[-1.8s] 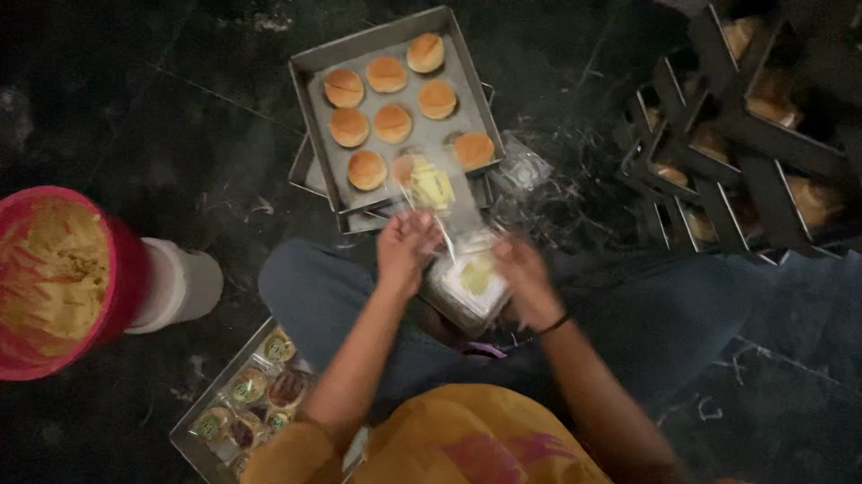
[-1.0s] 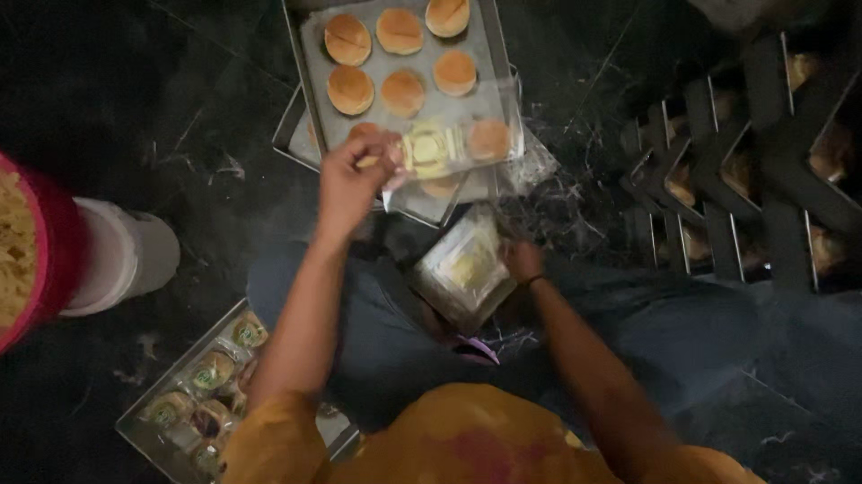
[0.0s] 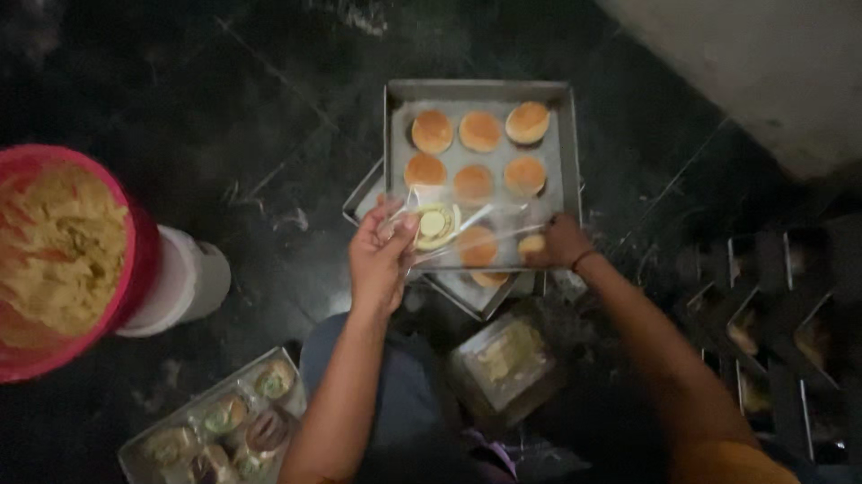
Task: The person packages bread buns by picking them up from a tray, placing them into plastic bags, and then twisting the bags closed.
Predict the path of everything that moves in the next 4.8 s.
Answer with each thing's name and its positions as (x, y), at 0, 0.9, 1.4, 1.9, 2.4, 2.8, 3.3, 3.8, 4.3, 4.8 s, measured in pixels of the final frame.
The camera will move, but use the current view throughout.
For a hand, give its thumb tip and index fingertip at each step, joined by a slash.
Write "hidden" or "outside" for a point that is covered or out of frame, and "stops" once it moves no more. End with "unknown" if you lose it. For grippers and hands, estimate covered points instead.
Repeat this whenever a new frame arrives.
round golden bun: (533, 246) (494, 303) (464, 317) (415, 382) (407, 409) (430, 422) (441, 364) (423, 342) (429, 361) (545, 209)
clear printed plastic bag: (439, 226) (453, 270) (469, 325) (430, 381) (412, 408) (437, 424) (440, 365) (422, 347) (425, 363) (547, 208)
left hand: (409, 222)/(399, 204) (442, 292)/(427, 238) (475, 336)/(458, 300) (450, 375)/(441, 350) (394, 359)/(393, 348) (442, 391)/(438, 378) (378, 350)/(384, 340) (374, 362)/(369, 354) (367, 344)/(371, 326) (492, 323)/(487, 323)
right hand: (528, 250)/(536, 228) (534, 311)/(507, 286) (494, 356)/(469, 309) (469, 369)/(465, 350) (599, 335)/(575, 336) (473, 393)/(466, 386) (495, 318)/(483, 311) (479, 324)/(491, 325) (440, 390)/(425, 330) (585, 233)/(595, 219)

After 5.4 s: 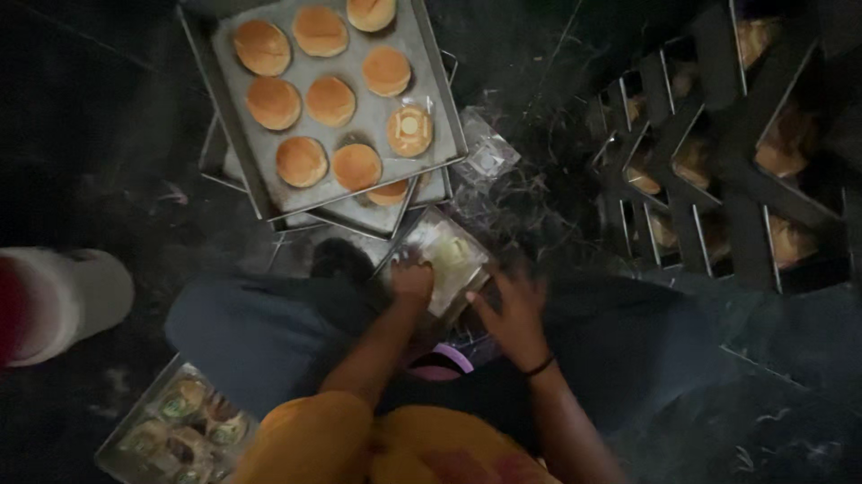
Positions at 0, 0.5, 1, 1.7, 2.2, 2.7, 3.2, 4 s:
round golden bun: (357, 167) (357, 167) (357, 167) (357, 167) (355, 206) (432, 174) (406, 288) (319, 296)
clear printed plastic bag: hidden (455, 276) (371, 251) (197, 167) (204, 186) (317, 226) (319, 307) (248, 285)
left hand: (425, 267)/(422, 261) (409, 251)/(409, 249) (332, 247)/(342, 226) (220, 197)/(205, 188) (218, 198)/(218, 195) (295, 215)/(288, 204) (312, 280)/(314, 265) (295, 278)/(303, 245)
right hand: (474, 294)/(490, 265) (509, 273)/(514, 251) (453, 237)/(452, 229) (463, 178)/(470, 166) (351, 210)/(364, 181) (444, 200)/(438, 156) (425, 291)/(426, 251) (363, 287)/(327, 269)

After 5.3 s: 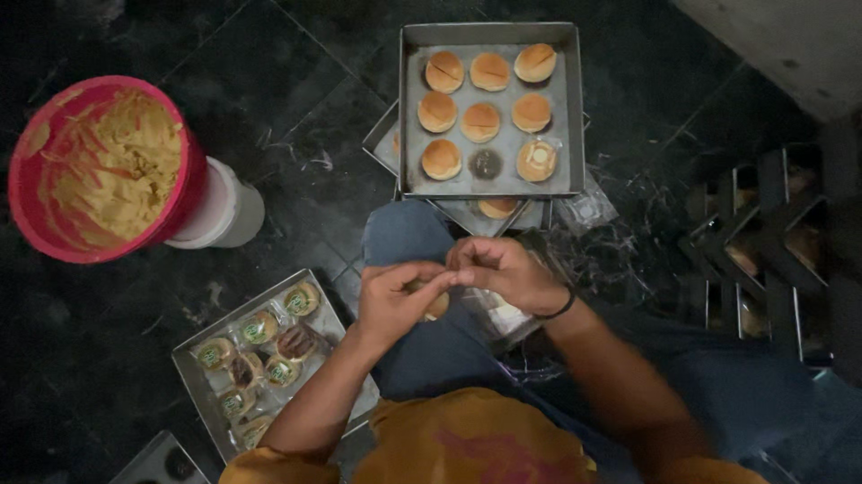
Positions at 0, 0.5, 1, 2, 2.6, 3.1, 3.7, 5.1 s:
round golden bun: (434, 301) (440, 258) (430, 252) (491, 169) (512, 159) stops
clear printed plastic bag: (444, 293) (442, 255) (434, 254) (491, 168) (512, 156) stops
clear printed plastic bag: hidden hidden hidden hidden hidden (556, 276) (552, 233) (432, 130)
left hand: (448, 277)/(444, 270) (391, 241)/(395, 234) (382, 267)/(382, 259) (513, 266)/(514, 264) (498, 276)/(494, 276) (542, 272)/(533, 273) (512, 231)/(512, 225) (402, 145)/(391, 143)
right hand: (467, 275)/(466, 269) (490, 217)/(476, 214) (488, 234)/(503, 245) (502, 179)/(526, 159) (543, 309)/(549, 289) (601, 287)/(606, 279) (614, 257)/(609, 250) (477, 156)/(471, 139)

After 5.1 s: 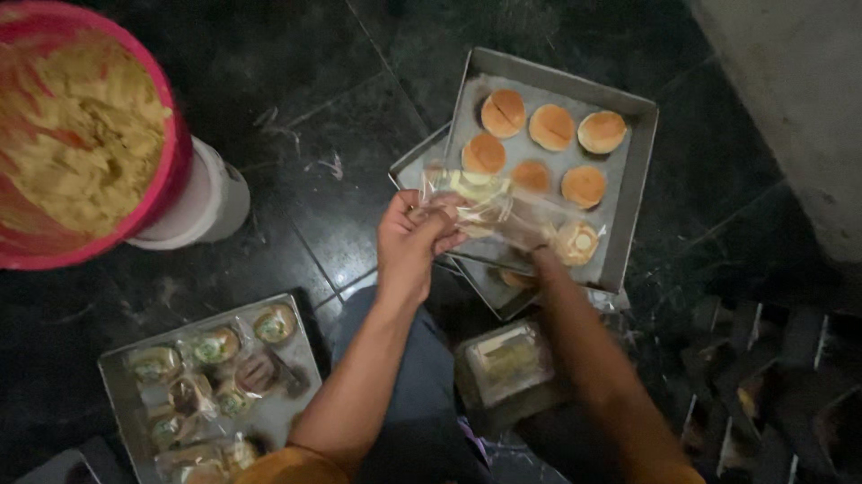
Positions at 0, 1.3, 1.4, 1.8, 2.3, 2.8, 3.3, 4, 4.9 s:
round golden bun: (475, 222) (588, 333) (576, 332) (574, 336) (527, 339) (458, 391) (455, 395) (512, 375) (474, 380)
clear printed plastic bag: (485, 202) (577, 292) (576, 285) (584, 338) (531, 347) (476, 392) (459, 398) (516, 378) (473, 384)
left hand: (447, 210)/(434, 202) (508, 280)/(527, 262) (554, 299)/(537, 255) (561, 342)/(542, 285) (467, 310)/(491, 285) (485, 374)/(479, 357) (401, 331)/(411, 330) (458, 344)/(459, 331) (420, 364)/(418, 358)
right hand: (506, 208)/(504, 189) (621, 356)/(597, 318) (609, 361)/(589, 322) (624, 389)/(595, 326) (571, 370)/(544, 327) (524, 358)/(528, 351) (779, 439)/(760, 445) (571, 350)/(553, 332) (498, 423)/(536, 373)

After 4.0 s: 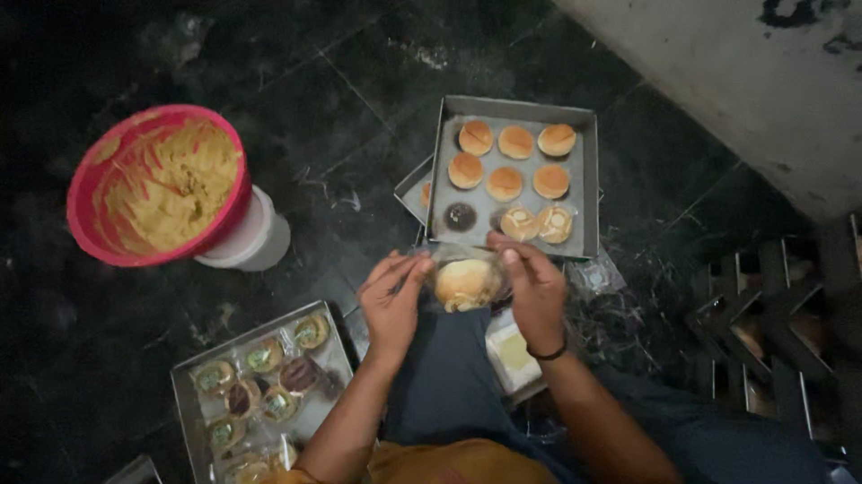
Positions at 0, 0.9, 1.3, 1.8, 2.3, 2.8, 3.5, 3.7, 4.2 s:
round golden bun: (466, 284) (445, 307) (491, 241) (461, 205) stops
clear printed plastic bag: (466, 280) (443, 307) (491, 238) (462, 203) stops
clear printed plastic bag: hidden hidden hidden hidden (527, 315) (548, 262) (498, 134) (457, 141) (450, 141)
left hand: (423, 266)/(422, 257) (404, 309)/(404, 309) (425, 266)/(419, 258) (471, 311)/(469, 310) (511, 314)/(510, 311) (530, 297)/(527, 282) (479, 169)/(469, 160) (445, 173)/(432, 172) (438, 168)/(428, 163)
right hand: (509, 258)/(496, 250) (467, 336)/(489, 287) (508, 245)/(509, 223) (558, 326)/(558, 316) (568, 342)/(590, 318) (567, 316)/(567, 304) (619, 273)/(635, 269) (542, 244)/(549, 225) (549, 165)/(566, 177)

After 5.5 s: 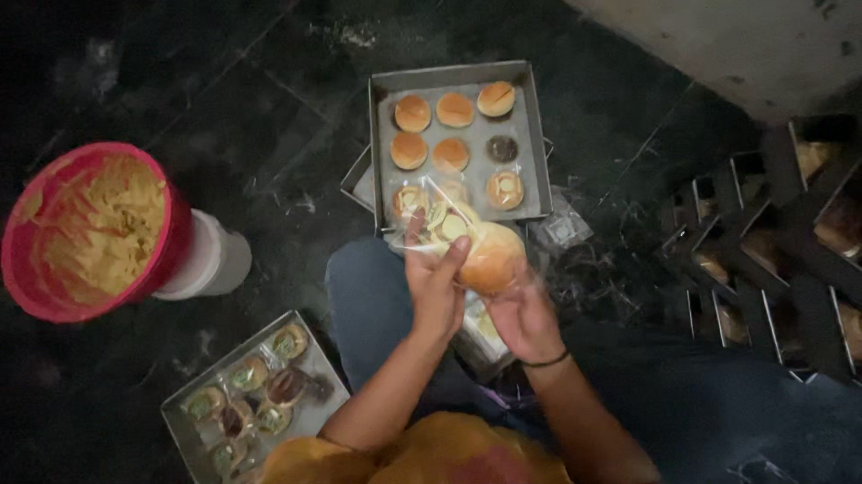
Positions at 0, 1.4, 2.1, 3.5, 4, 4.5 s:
round golden bun: (490, 258) (416, 347) (427, 319) (426, 319) (453, 305) (488, 146)
clear printed plastic bag: (450, 227) (427, 334) (428, 319) (424, 321) (452, 303) (489, 144)
left hand: (464, 245)/(422, 207) (421, 304)/(416, 298) (366, 284)/(373, 284) (379, 337)/(380, 338) (365, 301)/(366, 289) (486, 308)/(477, 300)
right hand: (518, 262)/(492, 243) (459, 293)/(461, 295) (454, 261)/(447, 252) (471, 309)/(475, 312) (466, 325)/(454, 291) (538, 222)/(537, 215)

